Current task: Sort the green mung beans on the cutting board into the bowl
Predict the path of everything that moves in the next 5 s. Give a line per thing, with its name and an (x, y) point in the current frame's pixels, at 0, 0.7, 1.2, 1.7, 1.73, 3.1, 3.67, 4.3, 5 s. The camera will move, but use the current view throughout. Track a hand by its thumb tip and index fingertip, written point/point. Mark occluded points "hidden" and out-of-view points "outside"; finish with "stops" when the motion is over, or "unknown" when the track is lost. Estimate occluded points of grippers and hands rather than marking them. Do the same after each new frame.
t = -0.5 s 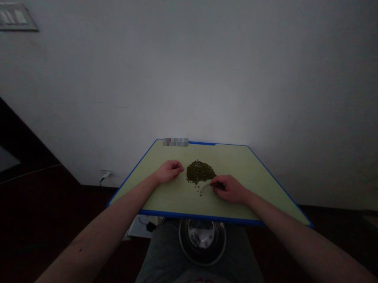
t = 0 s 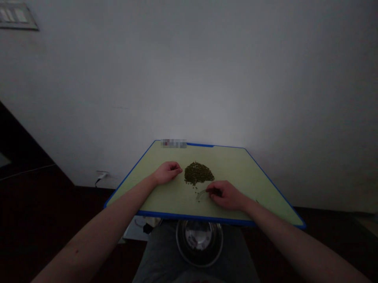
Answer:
small curved knife with dark handle: (208, 190) (212, 205) (213, 187) (207, 188) (207, 188) (211, 185) (203, 189) (210, 203) (209, 186)
right hand: (214, 197)/(207, 194) (219, 211)/(211, 208) (220, 193)/(212, 190) (212, 193)/(205, 190) (212, 193)/(205, 191) (217, 190)/(210, 188) (209, 195)/(202, 192) (216, 209)/(208, 206) (214, 192)/(208, 189)

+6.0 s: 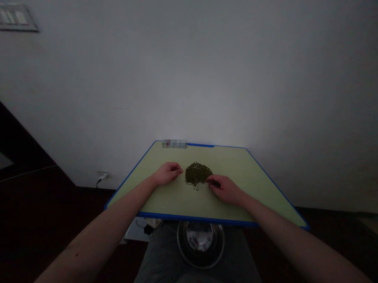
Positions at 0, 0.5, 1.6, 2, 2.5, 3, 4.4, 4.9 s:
small curved knife with dark handle: (208, 182) (207, 185) (206, 182) (207, 185) (209, 189) (206, 197) (211, 204) (208, 187)
right hand: (212, 186)/(206, 184) (213, 189)/(205, 186) (210, 186)/(204, 182) (212, 190)/(205, 186) (215, 194)/(208, 192) (213, 203)/(205, 200) (217, 210)/(209, 207) (213, 193)/(206, 190)

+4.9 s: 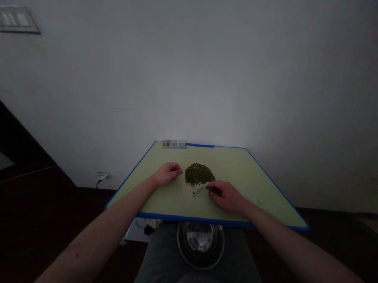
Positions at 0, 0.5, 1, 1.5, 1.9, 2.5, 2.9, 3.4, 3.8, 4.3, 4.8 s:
small curved knife with dark handle: (208, 188) (201, 195) (206, 203) (210, 201) (208, 185) (203, 189) (203, 196) (205, 201) (207, 204) (211, 202) (205, 186)
left hand: (183, 171)/(180, 175) (183, 171)/(179, 175) (183, 171)/(180, 174) (183, 171)/(180, 174) (183, 171)/(179, 175) (182, 169)/(179, 173) (176, 161)/(175, 164) (184, 160)/(180, 164) (183, 164)/(180, 167) stops
right hand: (213, 193)/(206, 190) (207, 201)/(199, 197) (213, 209)/(204, 206) (216, 207)/(207, 204) (213, 190)/(207, 187) (208, 195)/(200, 191) (209, 201)/(201, 198) (212, 207)/(203, 203) (213, 209)/(205, 206) (217, 208)/(209, 204) (211, 191)/(203, 187)

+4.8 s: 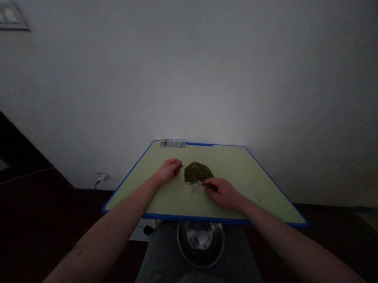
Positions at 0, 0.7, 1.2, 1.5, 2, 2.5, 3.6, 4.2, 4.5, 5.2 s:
small curved knife with dark handle: (204, 185) (199, 192) (206, 202) (208, 204) (208, 185) (197, 182) (212, 204) (205, 180) (198, 180) (198, 191)
right hand: (210, 190)/(202, 186) (204, 196)/(196, 194) (211, 207)/(203, 205) (213, 209)/(206, 207) (213, 191)/(206, 187) (202, 187)/(195, 185) (217, 209)/(211, 208) (209, 184)/(203, 181) (202, 184)/(196, 182) (203, 195)/(195, 193)

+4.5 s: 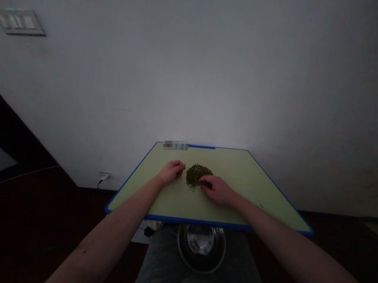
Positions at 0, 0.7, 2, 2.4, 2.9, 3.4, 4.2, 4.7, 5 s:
small curved knife with dark handle: (200, 182) (200, 194) (213, 208) (213, 199) (207, 181) (204, 186) (207, 200) (214, 204) (216, 206)
right hand: (205, 187)/(198, 185) (205, 198)/(197, 196) (218, 214)/(211, 212) (219, 204)/(211, 200) (213, 186)/(206, 183) (209, 192)/(202, 188) (214, 206)/(204, 202) (220, 211)/(210, 205) (222, 212)/(212, 209)

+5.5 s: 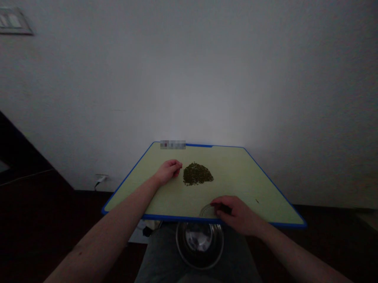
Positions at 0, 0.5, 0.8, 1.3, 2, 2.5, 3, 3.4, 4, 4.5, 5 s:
small curved knife with dark handle: (214, 205) (215, 184) (210, 177) (206, 181) (209, 192) (209, 193) (206, 197) (208, 202) (211, 206) (209, 187) (208, 187)
right hand: (219, 212)/(210, 206) (220, 190)/(213, 186) (214, 182)/(208, 179) (210, 186)/(204, 182) (214, 197)/(206, 193) (214, 198)/(207, 194) (212, 203)/(204, 200) (214, 207)/(205, 203) (217, 212)/(208, 208) (214, 193)/(206, 188) (213, 193)/(205, 187)

